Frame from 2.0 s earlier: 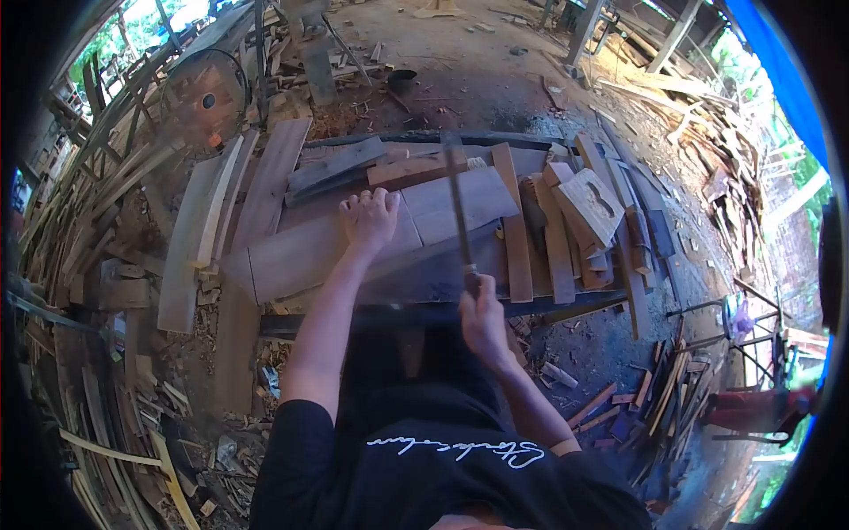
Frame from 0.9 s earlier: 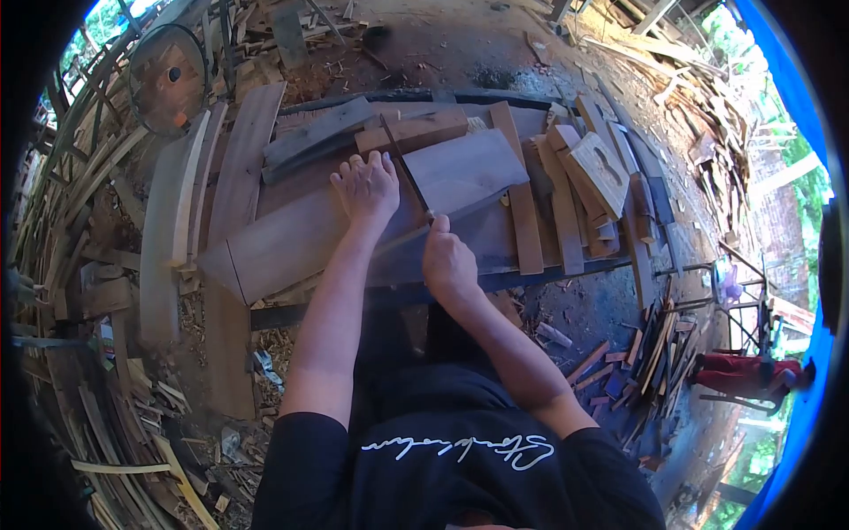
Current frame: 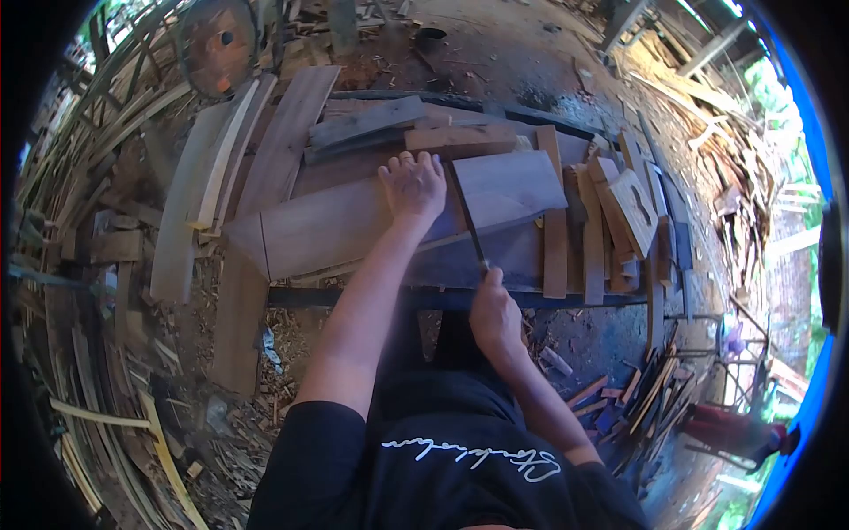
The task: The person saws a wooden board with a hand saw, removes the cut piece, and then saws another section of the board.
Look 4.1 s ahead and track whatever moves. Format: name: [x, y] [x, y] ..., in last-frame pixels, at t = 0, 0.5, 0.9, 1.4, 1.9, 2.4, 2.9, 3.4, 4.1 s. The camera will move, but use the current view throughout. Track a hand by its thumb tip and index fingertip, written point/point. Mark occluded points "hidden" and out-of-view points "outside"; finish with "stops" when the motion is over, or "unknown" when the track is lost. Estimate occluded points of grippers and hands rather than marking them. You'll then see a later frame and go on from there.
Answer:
narrow-bladed hand saw: [474, 229] [464, 207] [455, 190] [460, 191] [471, 224] [472, 221] [459, 187] [465, 199] [459, 183]
wide wooden board with a pointed end: [398, 213] [387, 212] [381, 211] [390, 212] [399, 206] [406, 207] stops
right hand: [484, 280]/[488, 278] [480, 274]/[487, 270] [478, 261]/[482, 257] [483, 255]/[489, 253] [487, 289]/[492, 281] [490, 282]/[492, 277] [479, 246]/[481, 243] [483, 264]/[487, 258] [474, 237]/[476, 233]

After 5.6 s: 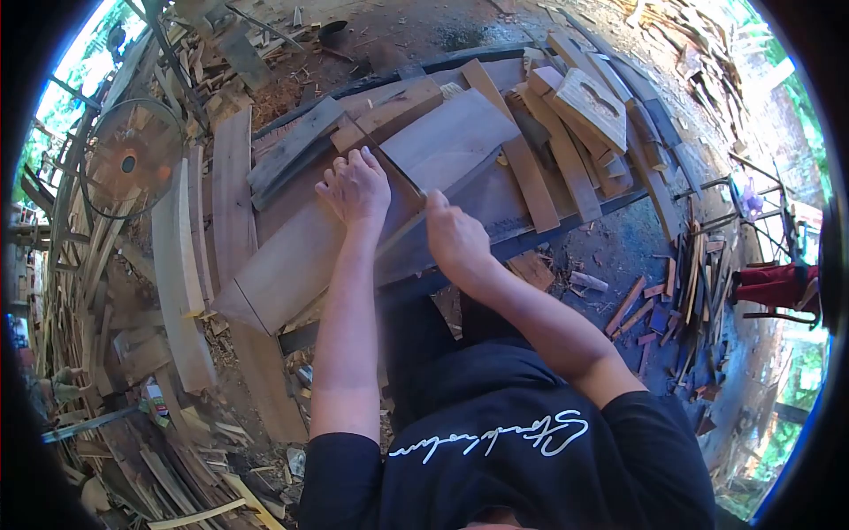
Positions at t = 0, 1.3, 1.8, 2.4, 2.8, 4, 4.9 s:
narrow-bladed hand saw: [401, 174] [418, 191] [549, 230] [509, 138] [479, 86] [491, 238] [478, 243]
wide wooden board with a pointed end: [363, 205] [363, 209] [360, 212] [343, 213] [343, 213] [366, 206] [376, 208]
left hand: [364, 151]/[359, 160] [363, 150]/[355, 161] [404, 170]/[373, 148] [393, 302]/[392, 298] [388, 294]/[390, 289] [395, 249]/[407, 243] [373, 256]/[388, 261]
right hand: [444, 222]/[446, 214] [455, 241]/[459, 233] [563, 295]/[568, 292] [522, 160]/[523, 150] [497, 120]/[504, 106] [549, 294]/[539, 293] [528, 299]/[522, 301]

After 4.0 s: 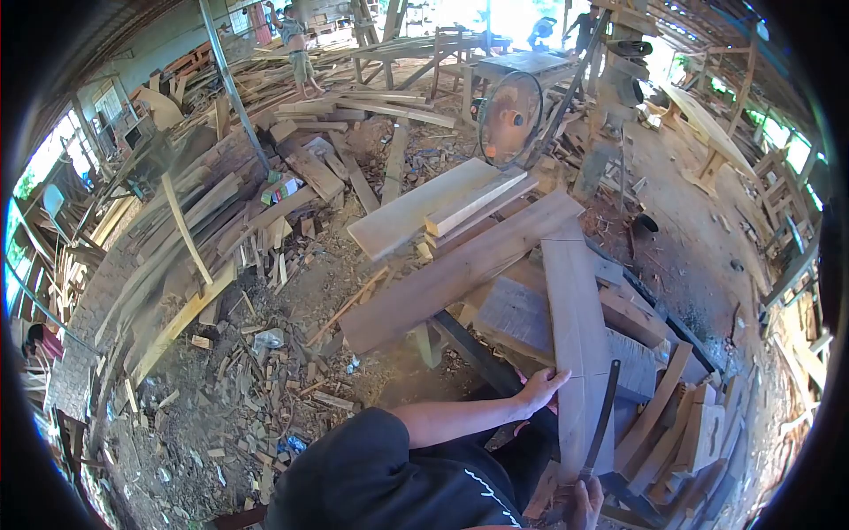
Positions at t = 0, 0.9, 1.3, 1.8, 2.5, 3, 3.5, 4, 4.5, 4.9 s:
narrow-bladed hand saw: [601, 427] [607, 414] [561, 403] [577, 426] [615, 408] [646, 387] [634, 401] [638, 385] [630, 402] [629, 402]
wide wooden board with a pointed end: [580, 338] [580, 345] [572, 355] [560, 343] [550, 323] [551, 327] [560, 332] [557, 331] [550, 327] [550, 326]
left hand: [569, 371]/[570, 378] [555, 359]/[550, 372] [540, 362]/[534, 363] [520, 329]/[506, 325] [523, 283]/[519, 275] [623, 342]/[624, 316] [631, 354]/[635, 335] [638, 350]/[636, 339] stops
right hand: [579, 487]/[576, 481] [585, 467]/[580, 465] [548, 460]/[542, 457] [555, 473]/[550, 473] [590, 453]/[580, 454] [632, 423]/[632, 428] [613, 435]/[614, 440] [613, 424]/[613, 428] [606, 438]/[606, 441] [601, 446]/[602, 448]

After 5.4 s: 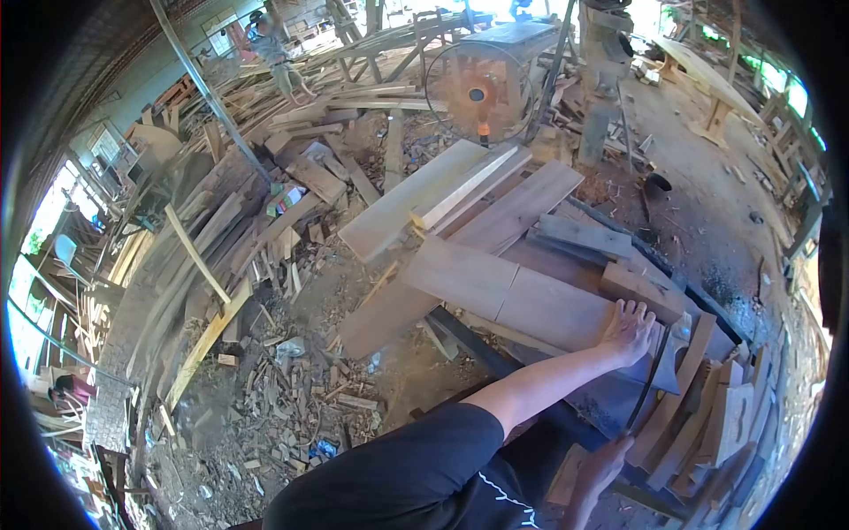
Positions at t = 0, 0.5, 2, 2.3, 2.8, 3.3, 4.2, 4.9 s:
narrow-bladed hand saw: [649, 386] [657, 359] [650, 382] [656, 365] [650, 380] stops
right hand: [619, 439]/[621, 439] [629, 417]/[632, 416] [619, 434]/[624, 433] [628, 415]/[631, 414] [619, 432]/[623, 430] [617, 438]/[622, 436] [627, 425]/[631, 423] [621, 430]/[628, 427]

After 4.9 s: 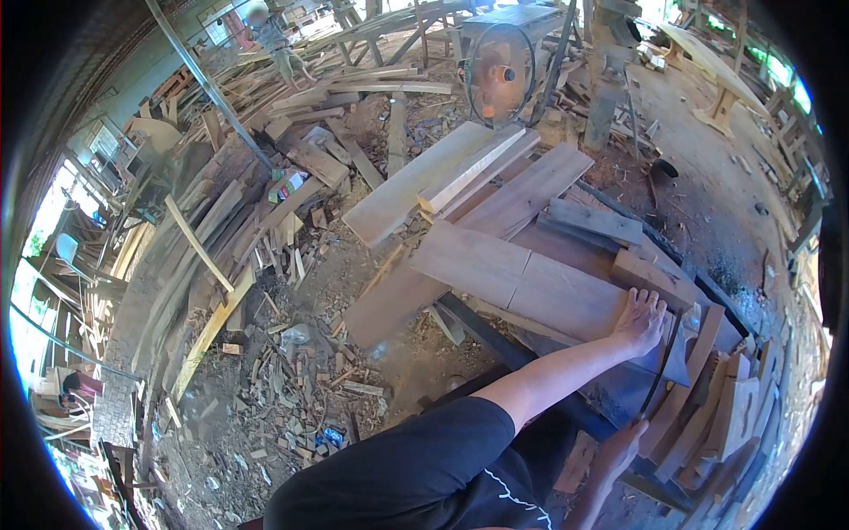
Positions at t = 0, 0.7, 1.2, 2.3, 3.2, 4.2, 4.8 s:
narrow-bladed hand saw: [661, 370] [670, 345] [669, 351] [656, 380] [651, 389] [663, 370] [661, 373]
wide wooden board with a pointed end: [560, 294] [559, 293] [572, 302] [587, 312] stops
right hand: [631, 421]/[638, 418] [645, 398]/[647, 397] [644, 403]/[645, 403] [631, 422]/[635, 418] [626, 432]/[635, 424] [643, 407]/[647, 403] [636, 417]/[642, 413]

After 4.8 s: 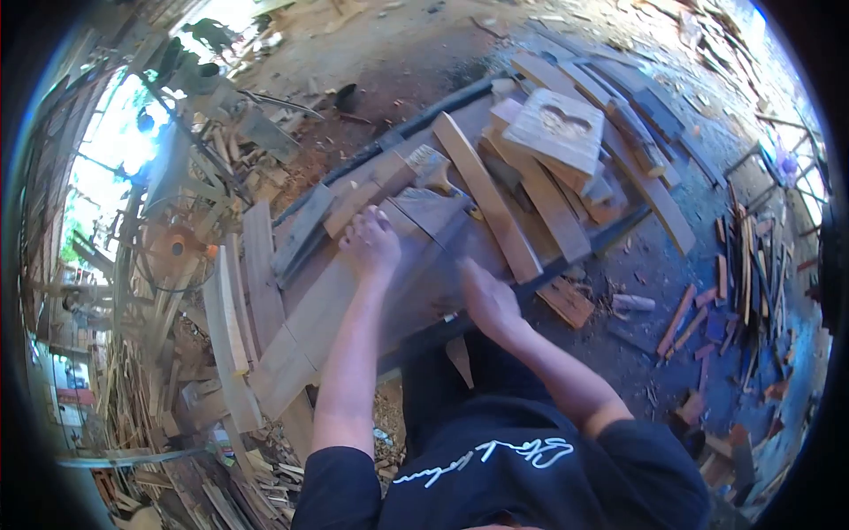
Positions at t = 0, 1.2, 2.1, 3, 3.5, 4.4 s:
narrow-bladed hand saw: [435, 240] [413, 220] [429, 232] [444, 246] [448, 248] [427, 231]
right hand: [471, 283]/[471, 275] [454, 266]/[455, 259] [462, 278]/[466, 271] [473, 287]/[476, 283] [477, 292]/[481, 283] [464, 279]/[468, 272]

